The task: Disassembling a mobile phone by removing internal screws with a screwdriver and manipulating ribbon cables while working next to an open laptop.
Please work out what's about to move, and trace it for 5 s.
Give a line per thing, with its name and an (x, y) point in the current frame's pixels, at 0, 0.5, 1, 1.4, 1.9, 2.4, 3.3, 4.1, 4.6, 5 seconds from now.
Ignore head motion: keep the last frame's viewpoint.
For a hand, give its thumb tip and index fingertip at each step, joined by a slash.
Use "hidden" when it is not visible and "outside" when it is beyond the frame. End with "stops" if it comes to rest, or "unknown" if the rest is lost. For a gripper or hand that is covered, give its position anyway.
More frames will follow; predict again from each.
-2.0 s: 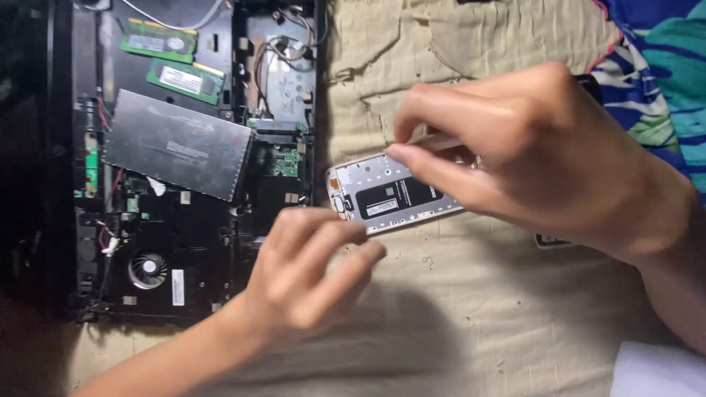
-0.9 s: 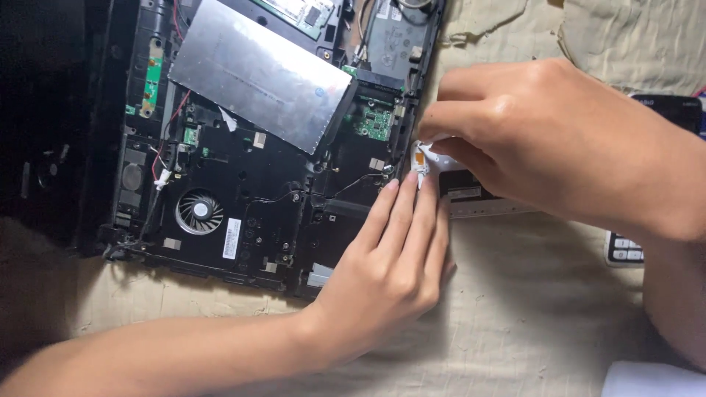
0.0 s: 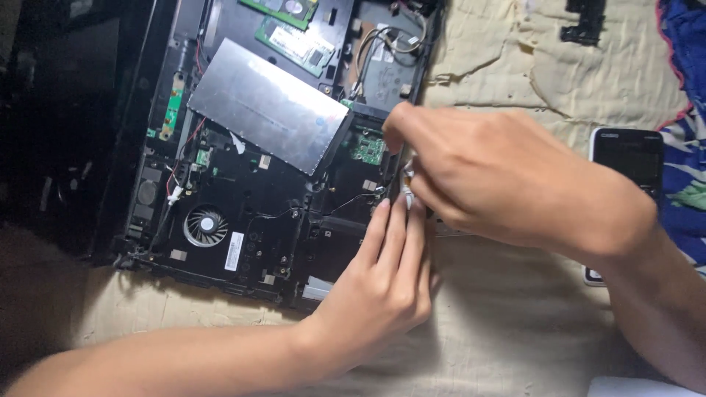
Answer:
white precision screwdriver: (402, 163) (390, 172) (393, 177) (393, 170) (399, 165) (400, 169) (398, 171) hidden hidden hidden
opened Samsung phone frame: (458, 204) hidden hidden hidden (453, 218) (450, 217) (447, 218) (484, 197) (484, 192) (486, 191)
left hand: (443, 266)/(421, 217) (445, 270)/(423, 219) (443, 270)/(426, 214) (428, 266)/(421, 223) (442, 269)/(428, 215) (445, 272)/(427, 216) (440, 271)/(423, 219) (412, 278)/(426, 228) (446, 270)/(430, 221) (426, 261)/(417, 225)
right hand: (414, 171)/(405, 151) (419, 164)/(420, 165) (410, 168)/(418, 163) (393, 186)/(410, 174) (406, 154)/(434, 152) (439, 190)/(416, 174) (422, 190)/(419, 170) (404, 141)/(424, 158) (427, 168)/(424, 172) (426, 164)/(423, 175)

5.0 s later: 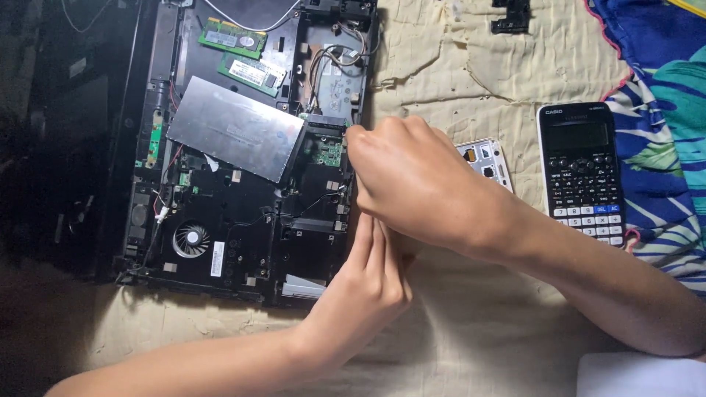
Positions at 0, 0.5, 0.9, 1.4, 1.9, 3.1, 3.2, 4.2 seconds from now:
white precision screwdriver: hidden hidden hidden hidden (442, 113) (432, 159) (430, 159) (437, 186)
opened Samsung phone frame: (438, 182) (440, 185) (434, 183) (433, 182) (434, 186) (424, 189) (422, 190) (432, 191)
left hand: (395, 253)/(385, 221) (384, 266)/(390, 230) (419, 261)/(395, 215) (414, 259)/(393, 216) (415, 255)/(393, 210) (401, 229)/(390, 192) (401, 230)/(389, 192) (391, 200)/(376, 187)
right hand: (383, 164)/(382, 175) (369, 151)/(368, 163) (393, 175)/(389, 179) (392, 167)/(391, 178) (415, 127)/(414, 123) (413, 164)/(411, 159) (412, 164)/(411, 159) (417, 198)/(418, 184)

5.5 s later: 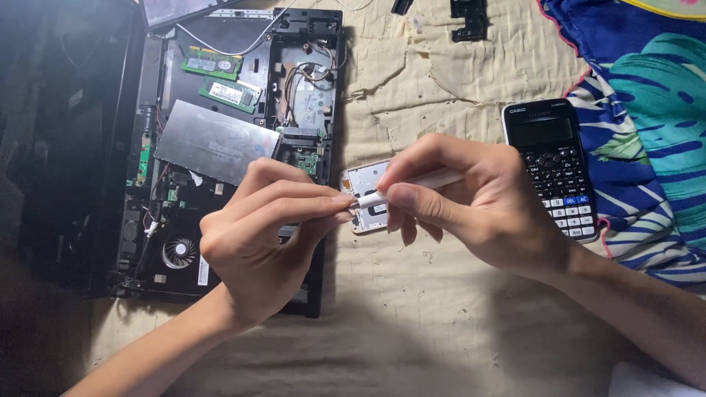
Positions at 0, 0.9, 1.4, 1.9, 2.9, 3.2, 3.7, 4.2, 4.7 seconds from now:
white precision screwdriver: (414, 185) (414, 198) (411, 202) (409, 203) (550, 125) (559, 150) (547, 142) (505, 124) (495, 125)
left hand: (346, 208)/(344, 204) (342, 214)/(346, 209) (342, 216)/(349, 215) (343, 220)/(351, 216) (384, 222)/(377, 174) (383, 221)/(382, 173) (383, 222)/(381, 177) (393, 243)/(399, 197) (388, 242)/(398, 191)
right hand: (395, 196)/(383, 191) (396, 207)/(383, 203) (390, 208)/(376, 207) (389, 204)/(374, 209) (519, 130)/(516, 122) (512, 164)/(512, 146) (506, 160)/(496, 123) (491, 137)/(471, 104) (478, 139)/(467, 108)

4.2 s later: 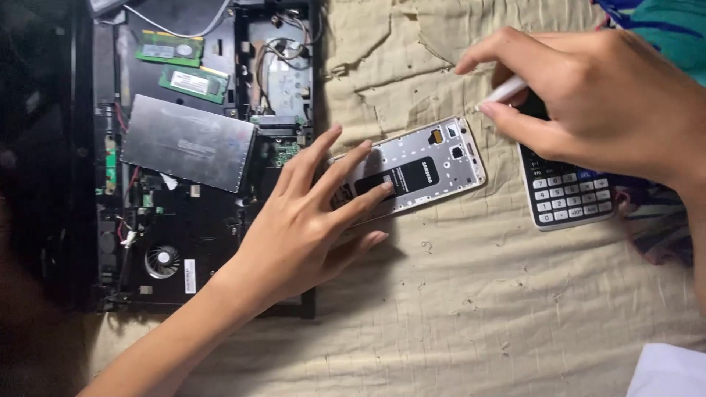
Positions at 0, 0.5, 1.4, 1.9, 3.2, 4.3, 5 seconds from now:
white precision screwdriver: (507, 90) (495, 93) (498, 94) (492, 94) (484, 94) (485, 90) (476, 96)
left hand: (387, 235)/(390, 184) (383, 232)/(388, 178) (245, 164)/(247, 154) (296, 195)/(322, 208) (368, 226)/(390, 197) stops
right hand: (492, 107)/(467, 70) (477, 110)/(462, 75) (480, 108)/(463, 88) (468, 106)/(457, 91) (472, 84)/(463, 78) (457, 94)/(474, 90) (473, 97)/(456, 86)

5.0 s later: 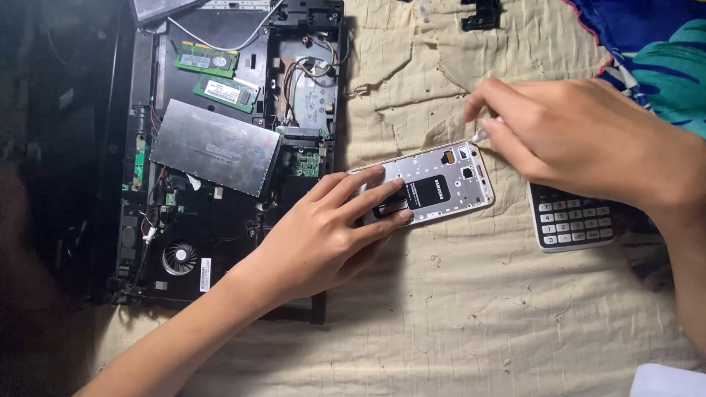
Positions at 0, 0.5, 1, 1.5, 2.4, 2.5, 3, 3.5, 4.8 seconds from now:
white precision screwdriver: (493, 126) (494, 127) (498, 117) (498, 121) (499, 120) (502, 121) (484, 129) (510, 113) (498, 124)
left hand: (386, 238)/(407, 217) (388, 239)/(407, 217) (388, 239)/(407, 217) (388, 239)/(407, 217) (378, 243)/(407, 214) (378, 243)/(407, 214) (382, 236)/(409, 213) (386, 213)/(385, 205) (468, 205)/(463, 120)
right hand: (490, 127)/(475, 115) (497, 128)/(478, 118) (472, 129)/(487, 115) (471, 130)/(467, 122) (480, 128)/(481, 116) (499, 125)/(493, 124) (485, 120)/(493, 142) (483, 120)/(499, 126) (494, 127)/(483, 131)

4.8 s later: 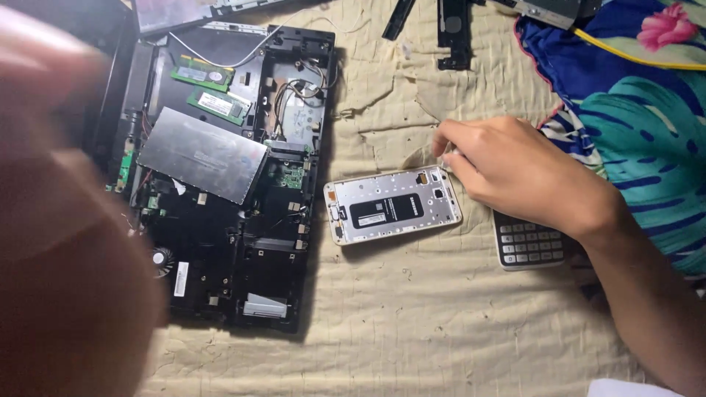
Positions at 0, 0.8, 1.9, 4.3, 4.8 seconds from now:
white precision screwdriver: (452, 153) (472, 79) (463, 81) hidden hidden
opened Samsung phone frame: (394, 205) (404, 188) (395, 178) (386, 164) (386, 164)
left hand: (408, 219)/(407, 147) (367, 193)/(393, 152) (351, 204)/(377, 157) (319, 215)/(291, 162) (312, 175)/(291, 154)
right hand: (449, 156)/(440, 159) (447, 88)/(449, 83) (448, 73)/(457, 84) unknown

